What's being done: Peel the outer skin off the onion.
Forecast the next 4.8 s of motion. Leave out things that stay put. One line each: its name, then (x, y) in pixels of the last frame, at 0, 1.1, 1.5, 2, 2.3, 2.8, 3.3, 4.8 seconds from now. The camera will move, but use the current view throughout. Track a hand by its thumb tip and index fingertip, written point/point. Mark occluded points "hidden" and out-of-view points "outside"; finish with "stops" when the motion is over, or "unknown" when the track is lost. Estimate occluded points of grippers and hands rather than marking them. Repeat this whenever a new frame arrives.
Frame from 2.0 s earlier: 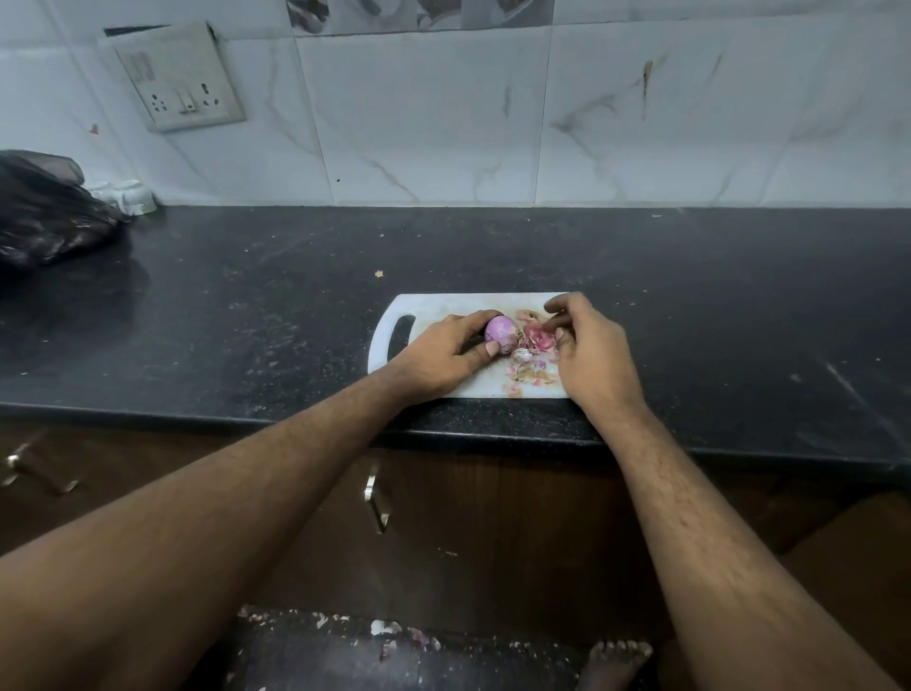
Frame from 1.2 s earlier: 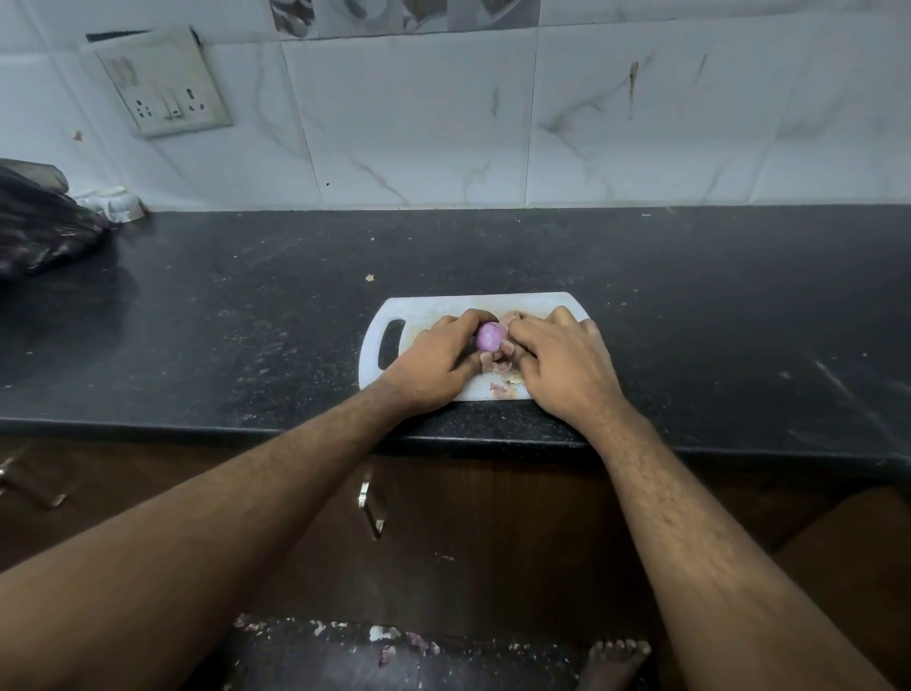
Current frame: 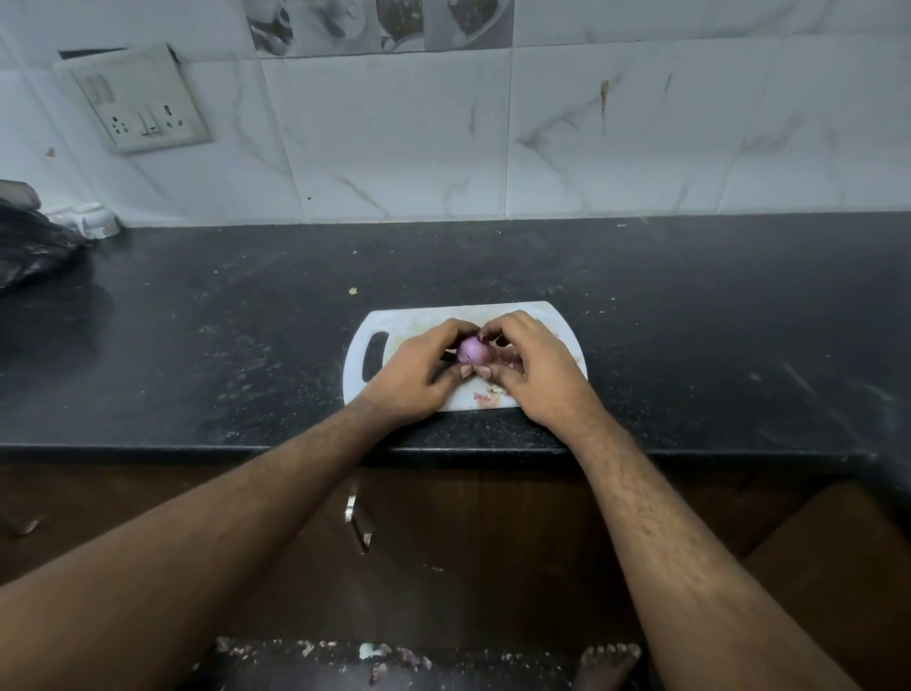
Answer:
left hand: (467, 362)/(477, 332) (472, 359)/(472, 337) (476, 370)/(463, 346) (475, 359)/(467, 346) (474, 360)/(465, 347) (476, 362)/(468, 347) (477, 364)/(470, 349) (468, 384)/(466, 345)
right hand: (479, 369)/(480, 338) (486, 368)/(481, 363) (491, 342)/(482, 340) (478, 347)/(478, 338) (480, 348)/(478, 343) (482, 346)/(481, 340) (483, 346)/(486, 343) (517, 337)/(503, 318)

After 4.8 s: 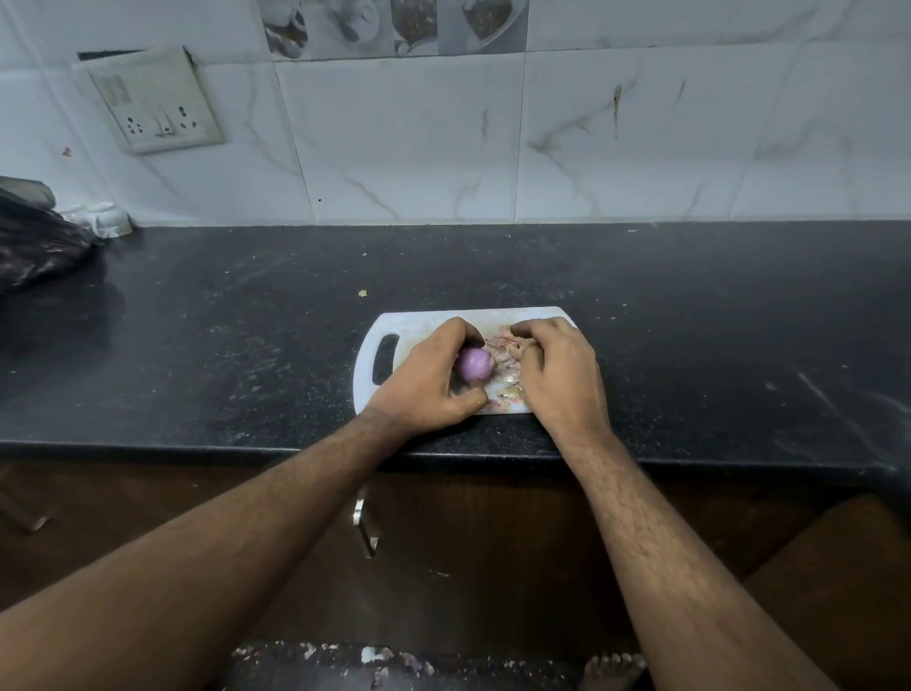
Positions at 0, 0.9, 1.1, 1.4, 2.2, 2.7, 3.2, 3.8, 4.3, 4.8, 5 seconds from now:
small purple onion: (475, 366) (481, 367) (484, 363) (484, 360) (479, 358) (463, 343) (472, 350) (476, 354) stops
left hand: (479, 388)/(478, 350) (494, 381)/(483, 349) (489, 379)/(481, 350) (480, 373)/(479, 346) (485, 369)/(475, 346) (470, 354)/(467, 324) (481, 364)/(471, 323) (472, 370)/(468, 317) (475, 370)/(477, 332) (477, 367)/(481, 335) (475, 366)/(484, 336)
right hand: (529, 343)/(515, 323) (505, 349)/(500, 353) (512, 348)/(502, 348) (523, 348)/(512, 336) (521, 329)/(506, 345) (507, 326)/(530, 324) (490, 348)/(490, 346) (508, 334)/(499, 332) (496, 347)/(491, 344) (490, 347)/(486, 337) (495, 345)/(490, 334)

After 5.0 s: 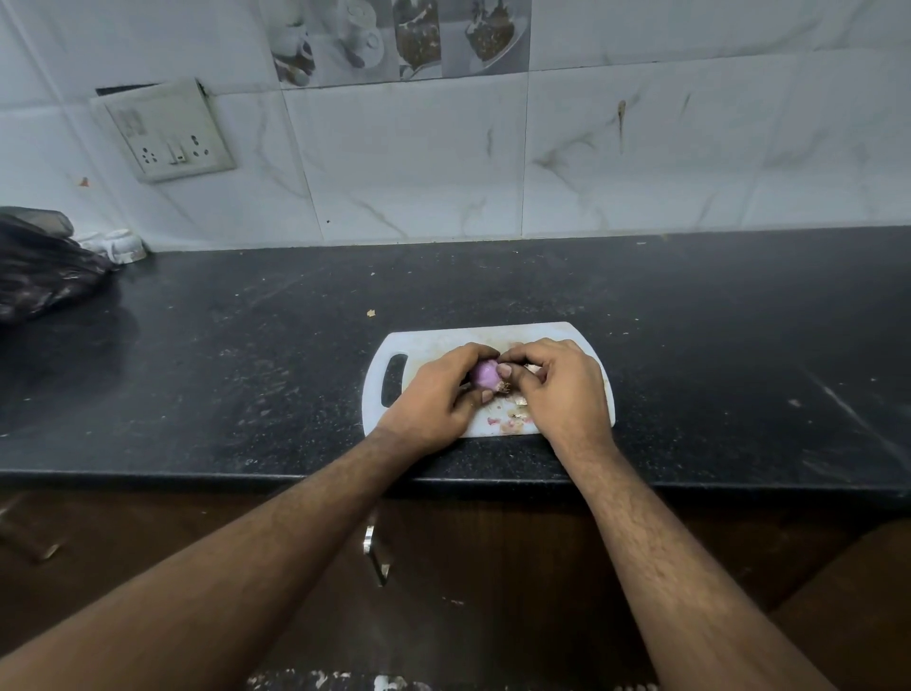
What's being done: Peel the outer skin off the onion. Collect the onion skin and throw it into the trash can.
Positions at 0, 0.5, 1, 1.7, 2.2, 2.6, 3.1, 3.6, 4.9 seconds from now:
small purple onion: (488, 375) (487, 372) (440, 347) (433, 349) (441, 349) (446, 352) (442, 348) (446, 350) (455, 351)
pile of onion skins: (515, 410) (515, 410) (515, 410) (475, 407) (441, 424) (478, 451) (488, 486) (491, 482) (480, 461)
left hand: (485, 387)/(494, 356) (487, 382)/(489, 350) (437, 358)/(438, 323) (424, 353)/(433, 337) (427, 354)/(435, 338) (443, 351)/(441, 327) (449, 358)/(425, 327) (441, 361)/(439, 337) (514, 416)/(515, 396)
right hand: (505, 365)/(500, 354) (510, 363)/(499, 365) (534, 347)/(558, 338) (473, 339)/(471, 348) (465, 422)/(455, 401) (471, 428)/(492, 422) (521, 378)/(536, 396) (525, 380)/(531, 396) (541, 425)/(547, 435)

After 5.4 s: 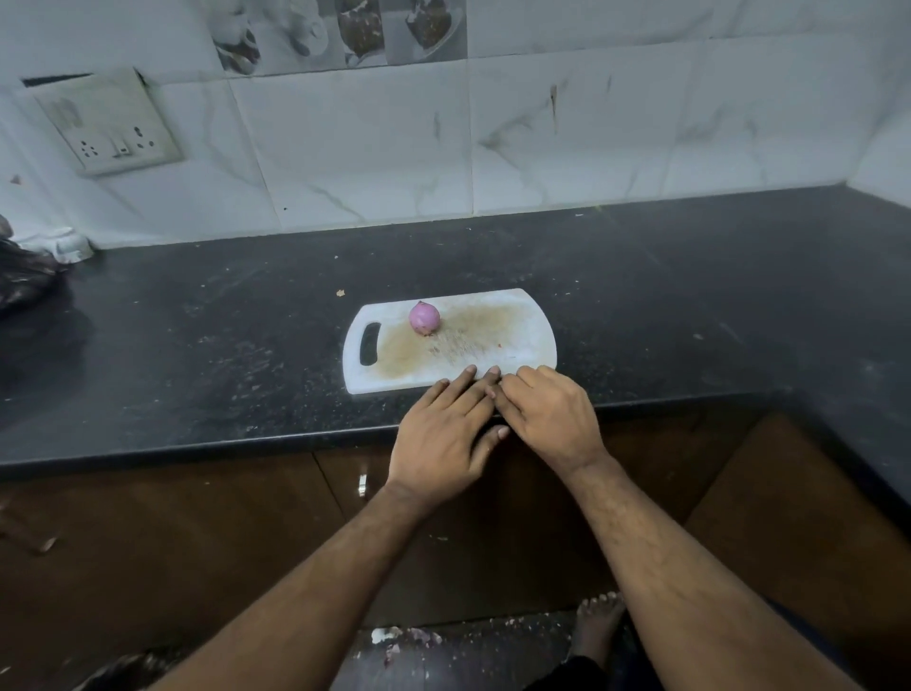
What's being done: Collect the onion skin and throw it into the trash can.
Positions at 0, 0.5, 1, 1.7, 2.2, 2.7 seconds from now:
pile of onion skins: (519, 397) (552, 428) (591, 465) (399, 617) (248, 548) outside
left hand: (500, 425)/(495, 383) (583, 416)/(581, 381) (510, 451)/(537, 448) (287, 566)/(378, 536) (119, 558)/(200, 523) outside
right hand: (498, 379)/(514, 396) (654, 334)/(647, 365) (600, 418)/(605, 456) (404, 554)/(384, 545) (265, 497)/(224, 500) outside

